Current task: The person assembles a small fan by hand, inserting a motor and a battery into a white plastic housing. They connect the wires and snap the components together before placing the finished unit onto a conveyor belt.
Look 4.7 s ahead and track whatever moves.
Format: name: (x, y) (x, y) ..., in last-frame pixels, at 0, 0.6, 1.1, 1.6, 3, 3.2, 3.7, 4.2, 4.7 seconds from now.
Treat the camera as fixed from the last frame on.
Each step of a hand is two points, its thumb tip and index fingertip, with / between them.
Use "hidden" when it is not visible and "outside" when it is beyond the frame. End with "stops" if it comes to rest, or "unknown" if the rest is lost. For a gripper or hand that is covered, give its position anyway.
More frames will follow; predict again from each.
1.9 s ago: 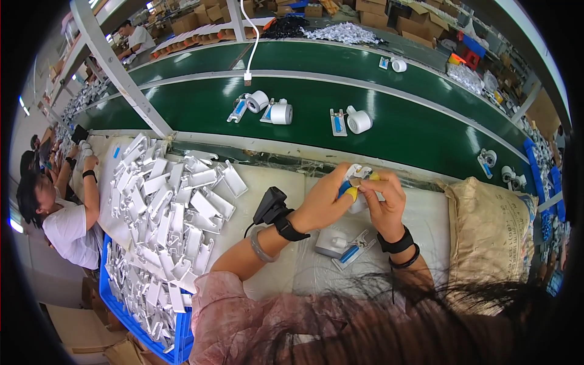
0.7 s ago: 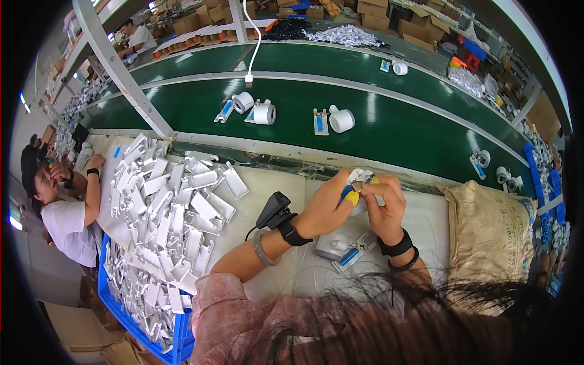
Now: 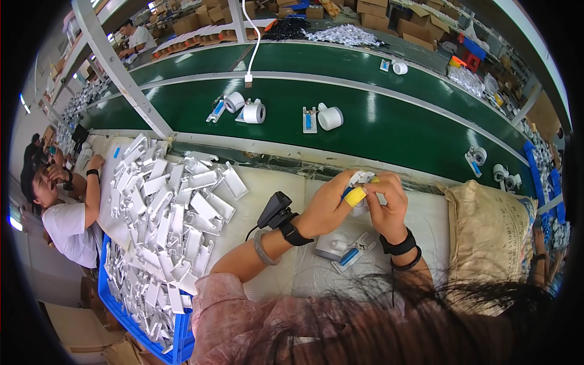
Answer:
small white fan with blue battery: (359, 190) (348, 197) (351, 128) (326, 115) stops
small white fan with blue battery: (227, 105) (227, 105) (216, 103) (214, 105) (343, 201) (342, 190) (345, 192) (347, 185) (347, 185)
left hand: (355, 195)/(360, 173) (350, 182)/(354, 174) (213, 111)/(206, 106) (218, 120)/(208, 113) (347, 168)/(354, 177) (345, 168)/(347, 168) (339, 163)/(350, 172) (345, 184)/(354, 170) (347, 193)/(356, 168)
right hand: (364, 192)/(368, 187) (361, 187)/(362, 184) (382, 149)/(384, 139) (379, 172)/(378, 165) (351, 192)/(351, 170) (354, 186)/(355, 165) (363, 178)/(366, 168) (363, 181)/(364, 178) (363, 185)/(364, 181)

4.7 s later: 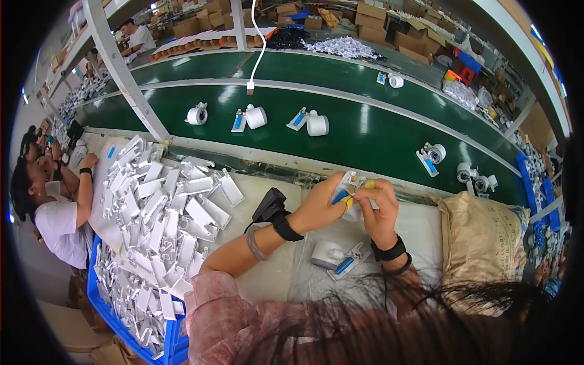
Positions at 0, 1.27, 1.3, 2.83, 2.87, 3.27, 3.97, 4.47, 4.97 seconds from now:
small white fan with blue battery: (348, 194) (352, 197) (351, 197) (289, 104) stops
small white fan with blue battery: (432, 157) (432, 157) (432, 157) (401, 148) (401, 148) (343, 165) (357, 196) (350, 180) (350, 190)
left hand: (343, 203)/(353, 179) (352, 195)/(356, 179) (352, 195)/(356, 180) (345, 179)/(349, 175) (346, 178)/(351, 175) (349, 170)/(350, 167) (351, 182)/(353, 176) (348, 185)/(351, 180) (344, 183)/(352, 181)
right hand: (359, 195)/(361, 192) (360, 196)/(362, 193) (360, 196)/(361, 193) (397, 166)/(406, 154) (396, 166)/(404, 156) (349, 197)/(353, 183) (367, 192)/(366, 189) (367, 191)/(369, 187) (365, 189)/(365, 182)

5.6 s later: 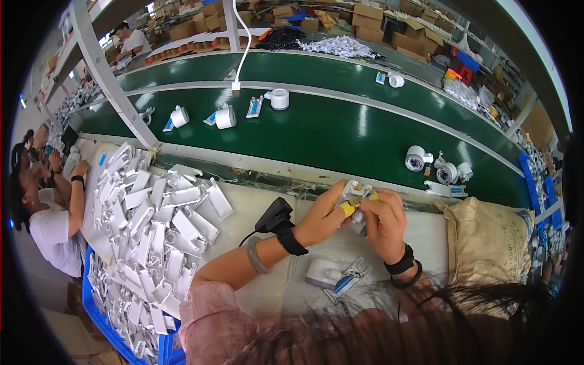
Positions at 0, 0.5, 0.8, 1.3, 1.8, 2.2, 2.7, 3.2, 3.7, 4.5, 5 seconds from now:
small white fan with blue battery: (355, 204) (344, 224) (348, 223) (353, 219) (367, 216) (330, 165) (311, 153) (241, 131) stops
small white fan with blue battery: (427, 169) (427, 169) (427, 169) (427, 169) (427, 169) (427, 169) (427, 169) (427, 169) (375, 159) (356, 154) (319, 177)
left hand: (346, 206)/(360, 189) (348, 208)/(358, 195) (346, 209)/(358, 195) (352, 209)/(358, 192) (349, 200)/(356, 196) (298, 161)/(291, 147) (322, 186)/(318, 167) (327, 185)/(334, 176) (329, 191)/(336, 186) (335, 189)/(341, 184) (332, 174)/(337, 173)
right hand: (366, 207)/(365, 203) (365, 212)/(365, 206) (366, 211)/(365, 205) (365, 209)/(366, 205) (361, 208)/(363, 202) (355, 210)/(356, 192) (348, 223)/(346, 206) (379, 201)/(381, 181) (393, 194)/(400, 174) (390, 173)/(392, 172) (345, 202)/(343, 192)

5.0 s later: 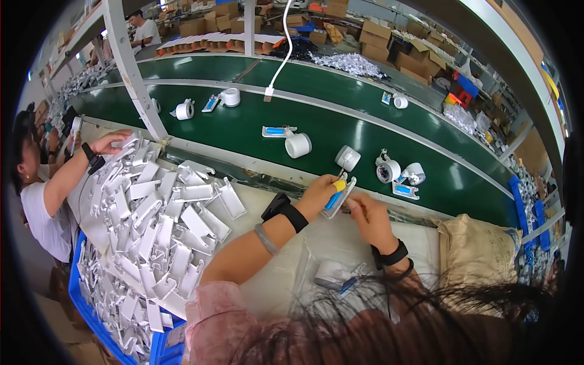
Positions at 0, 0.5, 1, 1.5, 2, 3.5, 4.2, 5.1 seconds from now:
small white fan with blue battery: (342, 182) (373, 206) (378, 220) (389, 202) (392, 196) (409, 201) (411, 198) (419, 197)
left hand: (340, 182)/(343, 182) (350, 237)/(358, 234) (334, 226)/(339, 215) (347, 201)/(351, 184) (346, 189)/(352, 186) (356, 210)/(365, 189) (354, 209)/(362, 187) (352, 210)/(362, 193)
right hand: (350, 209)/(349, 200) (357, 219)/(350, 206) (363, 226)/(370, 221) (359, 215)/(355, 208) (364, 205)/(365, 199) (370, 208)/(371, 204) (367, 209)/(368, 205) (365, 210)/(366, 207)

